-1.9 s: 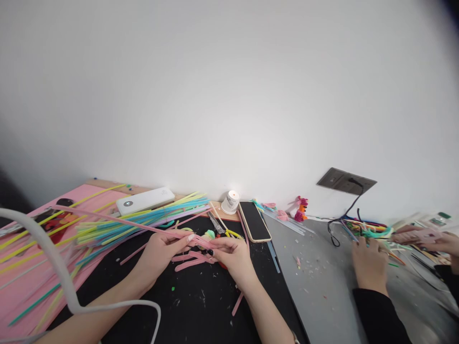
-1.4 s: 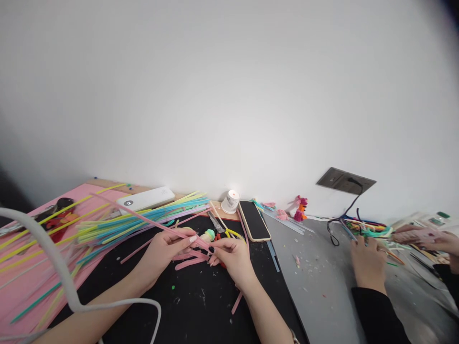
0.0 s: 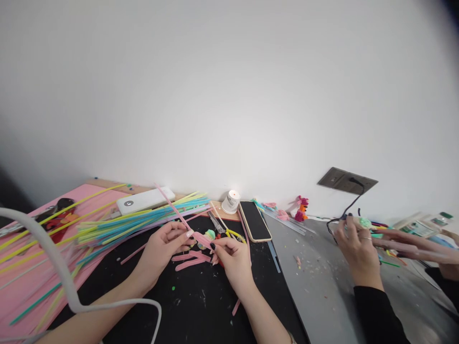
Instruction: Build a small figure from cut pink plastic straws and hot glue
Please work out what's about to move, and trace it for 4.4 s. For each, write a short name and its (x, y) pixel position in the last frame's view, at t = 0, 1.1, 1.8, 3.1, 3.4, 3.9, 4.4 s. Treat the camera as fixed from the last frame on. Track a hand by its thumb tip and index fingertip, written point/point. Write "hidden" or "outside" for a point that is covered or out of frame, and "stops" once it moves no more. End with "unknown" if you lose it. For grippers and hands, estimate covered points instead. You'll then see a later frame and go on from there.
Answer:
long pink pipe cleaner: (182, 220) (179, 220) (163, 213) (199, 209) (206, 213) (208, 218) (212, 210)
left hand: (193, 232)/(187, 231) (192, 232)/(187, 231) (191, 233)/(188, 233) (189, 234)/(199, 223) (193, 237)/(203, 229) (194, 240)/(200, 246) (194, 240)/(201, 236)
right hand: (214, 246)/(211, 247) (212, 246)/(210, 247) (211, 251)/(206, 250) stops

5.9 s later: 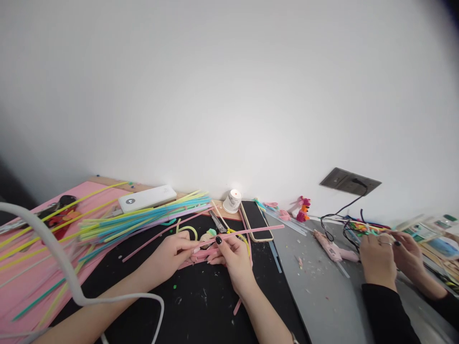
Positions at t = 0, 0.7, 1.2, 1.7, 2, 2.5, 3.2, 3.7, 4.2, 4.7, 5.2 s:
long pink pipe cleaner: (233, 234) (199, 212) (195, 212) (177, 204) (171, 202) (186, 206) (174, 206) (174, 205) (177, 207) (203, 216) (209, 222)
left hand: (196, 246)/(200, 258) (198, 239)/(203, 237) (201, 238)/(204, 241) (193, 232)/(196, 230) (193, 232)/(195, 229) (196, 240)/(200, 239) (198, 241)/(199, 239) (197, 239)/(202, 235) (195, 237)/(198, 230) (195, 246)/(194, 257) (197, 244)/(203, 253)
right hand: (216, 239)/(213, 243) (220, 237)/(216, 238) (215, 242)/(213, 240) (227, 234)/(226, 235) (214, 244)/(218, 245) (214, 243)/(216, 243) (220, 237)/(219, 238) (215, 242)/(217, 246) stops

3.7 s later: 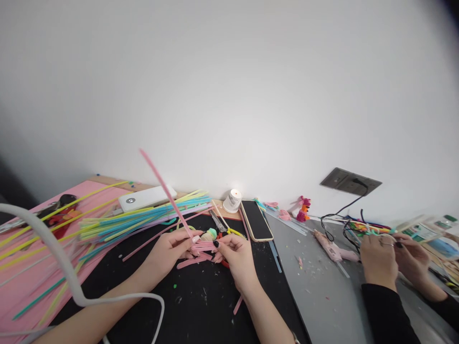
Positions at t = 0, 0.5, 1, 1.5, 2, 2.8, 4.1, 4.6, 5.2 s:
long pink pipe cleaner: (174, 204) (177, 207) (204, 215) (209, 222) (217, 223) (225, 226) (224, 230) (227, 226) (220, 225)
left hand: (197, 239)/(203, 235) (196, 236)/(198, 230) (195, 246)/(194, 257) (197, 244)/(203, 253) (197, 242)/(202, 235) (195, 241)/(202, 235) (201, 251)/(207, 240) (195, 243)/(201, 243) (194, 244)/(207, 236)

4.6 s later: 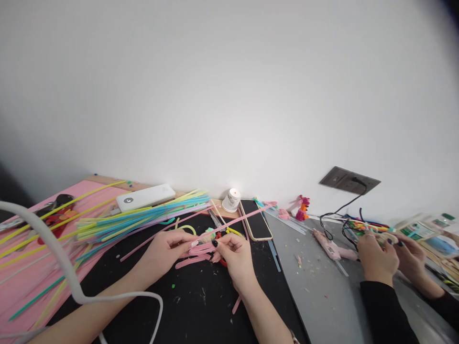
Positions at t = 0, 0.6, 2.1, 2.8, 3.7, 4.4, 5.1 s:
long pink pipe cleaner: (226, 226) (219, 225) (233, 252) (240, 233) (232, 241) stops
left hand: (194, 242)/(200, 242) (192, 243)/(206, 235) (193, 240)/(201, 239) (196, 245)/(202, 233) (192, 241)/(198, 240) (198, 247)/(200, 236) (194, 244)/(203, 242)
right hand: (215, 241)/(217, 247) (217, 240)/(219, 243) (210, 247)/(212, 237) (230, 231)/(224, 237) (215, 240)/(215, 243) stops

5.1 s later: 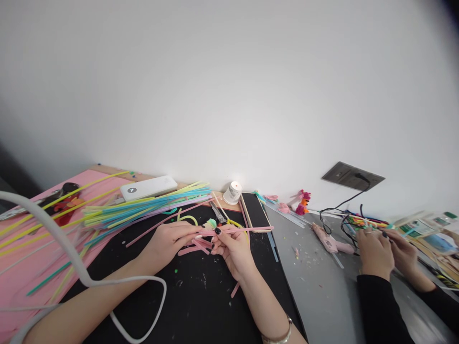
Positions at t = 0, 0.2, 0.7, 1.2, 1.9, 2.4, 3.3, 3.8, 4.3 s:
long pink pipe cleaner: (233, 231) (233, 231) (234, 231) (235, 231) (238, 230) (231, 224) (205, 197) (192, 186) (187, 185)
left hand: (196, 233)/(205, 231) (196, 233)/(205, 232) (196, 234)/(199, 231) (194, 236)/(201, 236) (193, 232)/(197, 235) (202, 243)/(209, 244) (193, 222)/(197, 222) (184, 209)/(186, 215) (182, 207)/(184, 212)
right hand: (219, 230)/(219, 232) (216, 231)/(217, 234) (219, 231)/(220, 234) (219, 231)/(220, 234) (222, 228)/(222, 232) (216, 230)/(215, 234) (234, 244)/(234, 235) (231, 234)/(237, 237) (226, 244)/(237, 233)

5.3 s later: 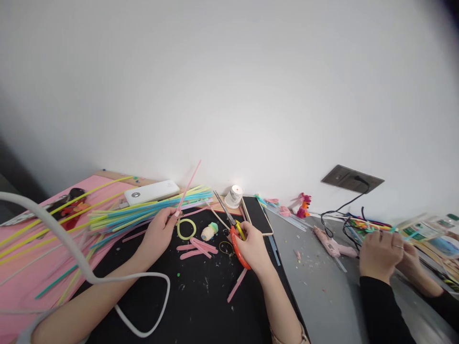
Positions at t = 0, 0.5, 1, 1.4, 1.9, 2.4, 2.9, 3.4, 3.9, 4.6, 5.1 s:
long pink pipe cleaner: (186, 191) (205, 196) (214, 205) (213, 206) (214, 205) (214, 204) (214, 206) (215, 208) (212, 210) (194, 234) (195, 234)
red and yellow handled scissors: (234, 227) (221, 240) (219, 246) (220, 245) (221, 246) (220, 247) (220, 247) (220, 248) (220, 249) (219, 251) hidden
left hand: (182, 212)/(182, 216) (190, 220)/(192, 225) (197, 226)/(196, 234) (196, 225)/(195, 235) (196, 225)/(196, 233) (195, 223)/(194, 232) (197, 225)/(193, 237) (198, 227)/(194, 238) (198, 228)/(199, 238) (201, 230)/(195, 243) (199, 231)/(196, 243)
right hand: (231, 235)/(239, 238) (221, 250)/(230, 248) (220, 258)/(230, 257) (220, 256)/(230, 255) (219, 259)/(230, 256) (219, 260)/(227, 256) (219, 261)/(227, 256) (217, 260)/(228, 256) (218, 259)/(229, 257) (218, 260)/(230, 263) unknown

